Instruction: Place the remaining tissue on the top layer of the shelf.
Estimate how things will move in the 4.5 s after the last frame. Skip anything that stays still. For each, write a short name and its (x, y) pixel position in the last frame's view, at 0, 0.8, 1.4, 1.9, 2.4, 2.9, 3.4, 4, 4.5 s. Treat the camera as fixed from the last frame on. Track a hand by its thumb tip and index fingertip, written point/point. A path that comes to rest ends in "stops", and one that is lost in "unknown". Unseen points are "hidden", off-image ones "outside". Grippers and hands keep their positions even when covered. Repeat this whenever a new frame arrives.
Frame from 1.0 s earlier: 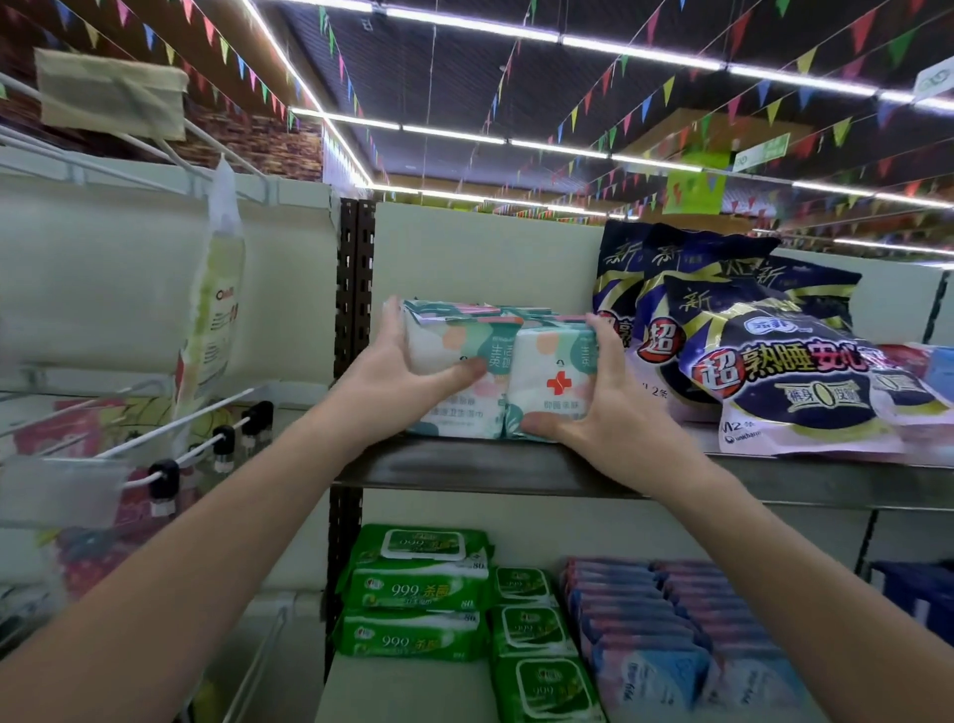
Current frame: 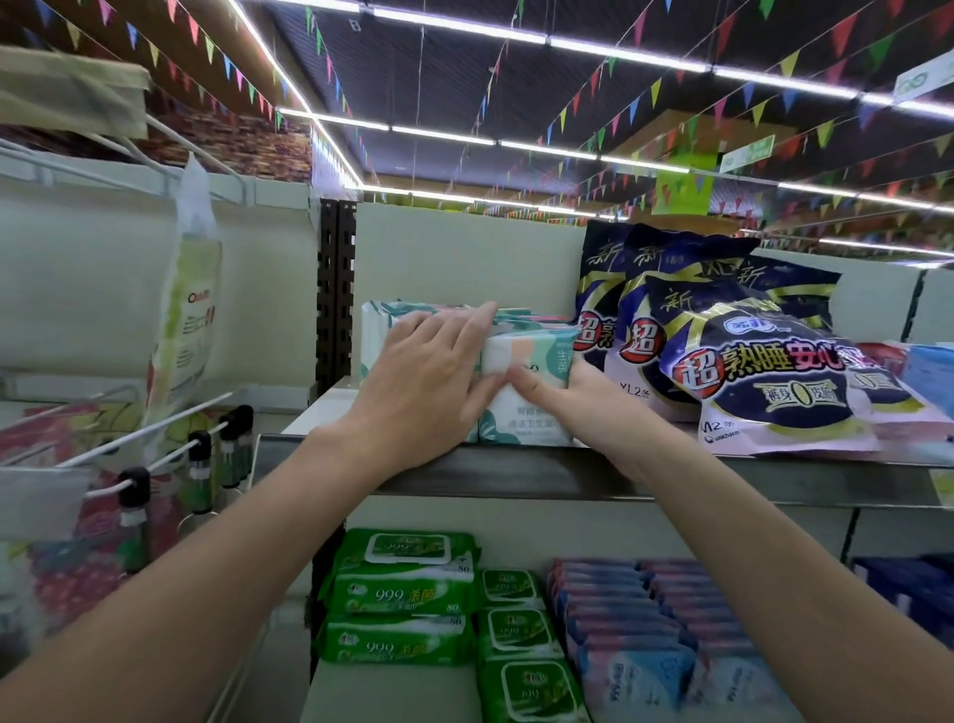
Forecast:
left hand: (503, 368)/(484, 311) (420, 279)/(422, 317) (385, 279)/(430, 322) (356, 245)/(380, 228) (463, 307)/(453, 330) (471, 313)/(457, 328) (451, 329)/(462, 299) (511, 424)/(528, 405) outside
right hand: (503, 369)/(504, 359) (562, 296)/(507, 340) (558, 311)/(530, 346) (605, 287)/(563, 298) (515, 318)/(518, 329) (498, 340)/(494, 320) (536, 344)/(540, 307) (645, 429)/(630, 423) outside

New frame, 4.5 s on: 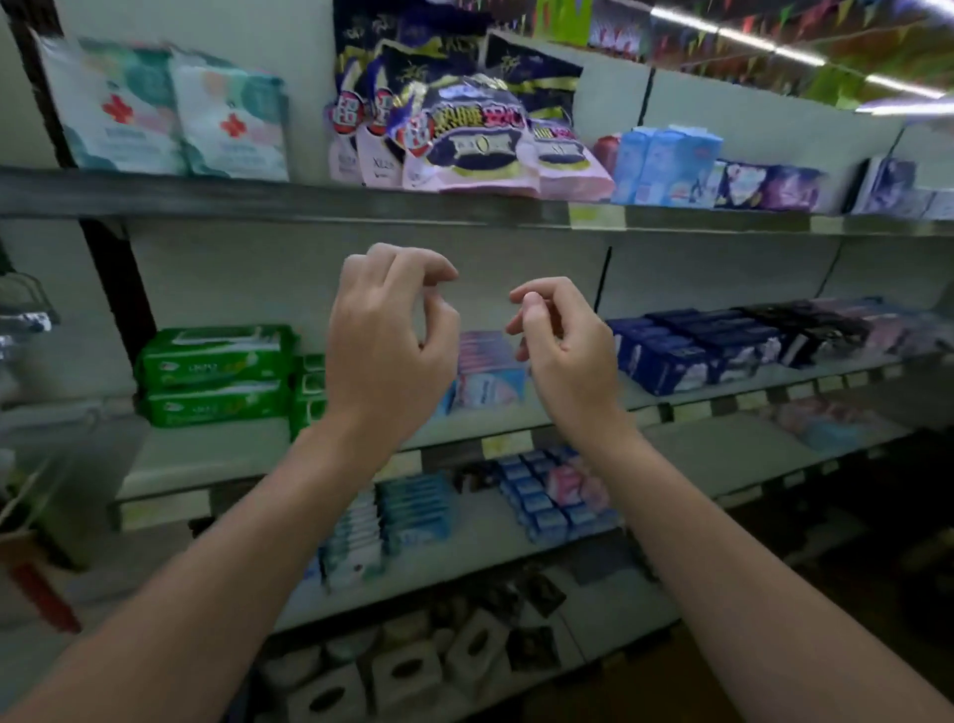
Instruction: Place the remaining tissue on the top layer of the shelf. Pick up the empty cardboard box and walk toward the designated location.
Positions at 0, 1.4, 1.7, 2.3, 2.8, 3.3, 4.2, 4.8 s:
left hand: (429, 292)/(445, 277) (584, 660)/(589, 655) outside outside outside outside outside unknown
right hand: (533, 294)/(513, 300) (621, 656)/(612, 652) outside/(607, 720) outside outside outside outside outside

